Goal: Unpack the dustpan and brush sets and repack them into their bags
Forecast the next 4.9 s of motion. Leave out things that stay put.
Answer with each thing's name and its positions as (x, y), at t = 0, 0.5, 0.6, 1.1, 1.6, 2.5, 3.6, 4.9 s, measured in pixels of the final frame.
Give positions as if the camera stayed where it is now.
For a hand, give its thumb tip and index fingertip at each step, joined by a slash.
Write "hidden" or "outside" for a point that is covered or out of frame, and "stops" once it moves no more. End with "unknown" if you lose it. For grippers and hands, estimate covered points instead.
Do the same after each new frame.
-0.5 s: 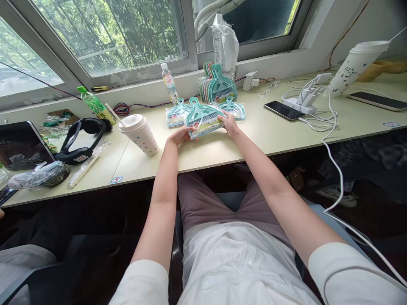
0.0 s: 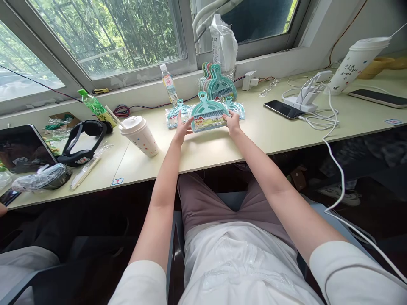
bagged teal dustpan and brush set: (209, 115) (209, 108) (208, 107) (206, 110) (204, 112) (198, 113) (178, 111) (178, 111)
teal dustpan: (235, 109) (235, 109) (235, 109) (235, 109) (235, 109) (235, 109) (235, 109) (221, 115)
small teal hand brush: (235, 108) (235, 108) (235, 108) (235, 108) (235, 108) (235, 108) (235, 108) (220, 112)
colorful paper label card: (238, 114) (238, 114) (238, 114) (238, 114) (238, 114) (238, 114) (238, 114) (223, 122)
clear plastic bag: (236, 111) (236, 111) (236, 111) (236, 111) (236, 111) (236, 111) (236, 111) (222, 117)
left hand: (195, 118)/(184, 111) (200, 120)/(199, 122) (197, 120)/(192, 114) (198, 120)/(192, 117) (194, 118)/(194, 120) (192, 125)/(186, 120) (186, 130)/(186, 124) (197, 122)/(201, 126)

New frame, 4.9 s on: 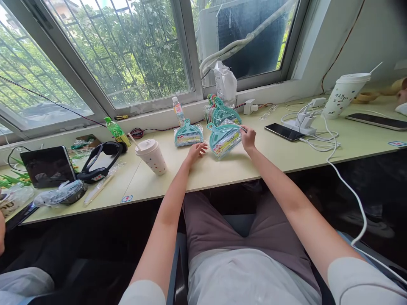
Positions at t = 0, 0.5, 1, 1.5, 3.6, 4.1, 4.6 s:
teal dustpan: (225, 138) (215, 140) (208, 133) (215, 135) (231, 127) (212, 137) (213, 143)
small teal hand brush: (224, 136) (214, 138) (207, 132) (213, 133) (229, 125) (210, 136) (212, 143)
colorful paper label card: (227, 145) (219, 146) (214, 138) (220, 139) (236, 129) (219, 139) (296, 125)
clear plastic bag: (226, 141) (217, 145) (209, 135) (215, 136) (191, 150) (179, 158) (179, 158)
left hand: (204, 142)/(207, 146) (206, 143)/(205, 143) (200, 141)/(198, 135) (205, 142)/(207, 135) (180, 140)/(172, 133) (205, 139)/(205, 142) (200, 135)/(207, 141)
right hand: (241, 128)/(238, 126) (230, 131)/(228, 127) (218, 138)/(221, 142) (224, 136)/(228, 132) (239, 129)/(243, 129) (224, 135)/(226, 135) (271, 134)/(266, 127)

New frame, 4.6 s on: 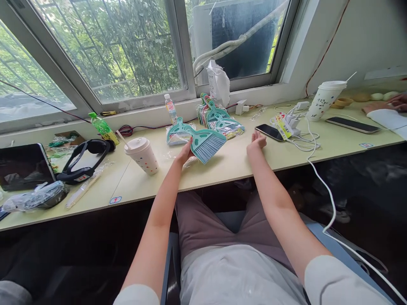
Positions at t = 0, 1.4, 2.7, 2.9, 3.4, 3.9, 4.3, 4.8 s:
teal dustpan: (206, 143) (211, 154) (230, 159) (230, 160) (230, 156) (225, 151) (213, 147) (209, 145)
small teal hand brush: (205, 143) (232, 135) (229, 157) (229, 158) (230, 155) (225, 151) (213, 147) (208, 144)
colorful paper label card: (284, 127) (281, 135) stops
left hand: (193, 136)/(200, 142) (196, 146)/(197, 152) (210, 156)/(207, 148) (208, 154)/(211, 151) (207, 154)/(212, 153) (208, 153)/(211, 153) (208, 141)/(203, 135) (205, 144)/(193, 136)
right hand: (260, 135)/(256, 129) (219, 129)/(224, 134) (219, 156)/(220, 153) (217, 156)/(219, 154) (218, 155)/(218, 153) (219, 152)/(218, 151) (206, 138)/(210, 135) (275, 141)/(281, 133)

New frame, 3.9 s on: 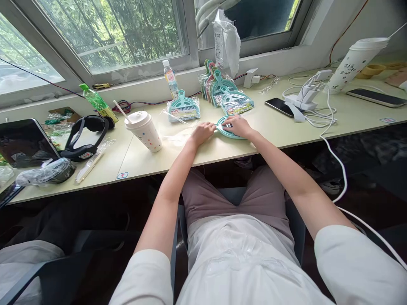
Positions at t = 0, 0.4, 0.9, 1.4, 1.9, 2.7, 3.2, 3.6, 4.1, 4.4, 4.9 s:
teal dustpan: (230, 128) (218, 123) (213, 121) (210, 118) (211, 118) (210, 118) (210, 117) stops
small teal hand brush: (230, 127) (218, 123) (212, 120) (210, 117) (209, 115) (209, 115) (209, 113) stops
colorful paper label card: (294, 109) (294, 109) (293, 107) (289, 112) (220, 122) (218, 124) (217, 122) (216, 119) (216, 123) (215, 122) (215, 119)
left hand: (211, 129)/(215, 130) (213, 116)/(207, 109) (209, 119)/(195, 111) (205, 117)/(199, 108) (203, 117)/(194, 109) (211, 123)/(197, 109) (210, 120)/(196, 108) (209, 117)/(196, 106) (208, 119)/(197, 109) (207, 118)/(196, 108) (205, 117)/(195, 107)
right hand: (223, 128)/(222, 127) (210, 112)/(214, 109) (285, 117)/(293, 108) (295, 121)/(288, 119) (231, 118)/(233, 117) (226, 121)/(229, 117) (223, 123)/(226, 118) (226, 114)/(232, 109) (222, 117)/(227, 112) (221, 119)/(228, 112) (219, 118)/(219, 110)

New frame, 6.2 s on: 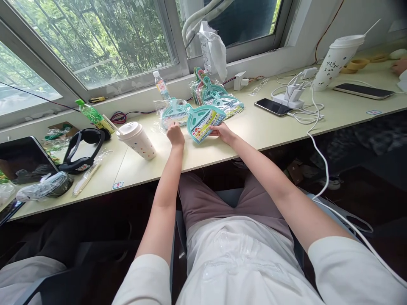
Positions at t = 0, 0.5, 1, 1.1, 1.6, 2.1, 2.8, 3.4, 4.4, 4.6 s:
teal dustpan: (205, 121) (204, 122) (199, 130) (198, 131) (200, 130) (203, 126) stops
small teal hand brush: (203, 119) (202, 120) (197, 129) (196, 130) (198, 129) (201, 125) stops
colorful paper label card: (205, 125) (206, 126) (203, 133) (202, 134) (204, 133) (206, 129) stops
clear plastic bag: (170, 117) (172, 114) (173, 116) (173, 117) (167, 108) (174, 111) (178, 117) (173, 115) (177, 112) (175, 113)
right hand: (208, 127)/(209, 122) (207, 128)/(207, 122) (205, 134)/(204, 128) (205, 135)/(203, 129) (205, 133)/(204, 128) (207, 130)/(206, 125) stops

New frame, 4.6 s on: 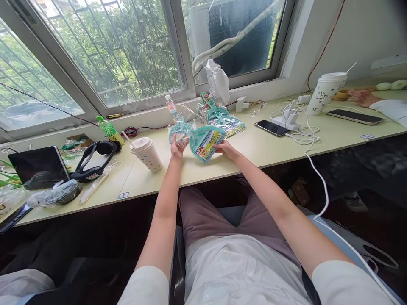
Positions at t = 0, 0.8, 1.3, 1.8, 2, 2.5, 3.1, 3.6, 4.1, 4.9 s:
teal dustpan: (207, 141) (208, 138) (209, 133) (212, 132) (210, 134) (210, 135) (212, 130) (199, 132) (203, 129) (203, 129)
small teal hand brush: (205, 140) (207, 135) (208, 132) (211, 130) (209, 132) (209, 133) (211, 129) (198, 130) (202, 127) (203, 128)
colorful paper label card: (210, 144) (211, 142) (213, 139) (215, 137) (214, 140) (214, 140) (215, 135) (201, 138) (205, 135) (206, 135)
clear plastic bag: (183, 130) (203, 128) (207, 128) (210, 126) (209, 131) (210, 133) (212, 129) (199, 132) (203, 130) (203, 131)
left hand: (178, 137)/(178, 133) (198, 138)/(204, 140) (194, 134)/(198, 129) (200, 137)/(205, 137) (204, 143)/(205, 139) (207, 145)/(206, 142) (202, 137)/(206, 132) (187, 131)/(188, 130) (198, 135)/(198, 132) (200, 137)/(197, 134)
right hand: (211, 146)/(211, 142) (212, 142)/(213, 139) (213, 141)/(214, 137) (215, 140)/(217, 136) (214, 142)/(215, 137) (214, 141)/(215, 138) (215, 140)/(217, 136) (202, 140)/(204, 136) (206, 137)/(208, 133) (209, 134)/(207, 132)

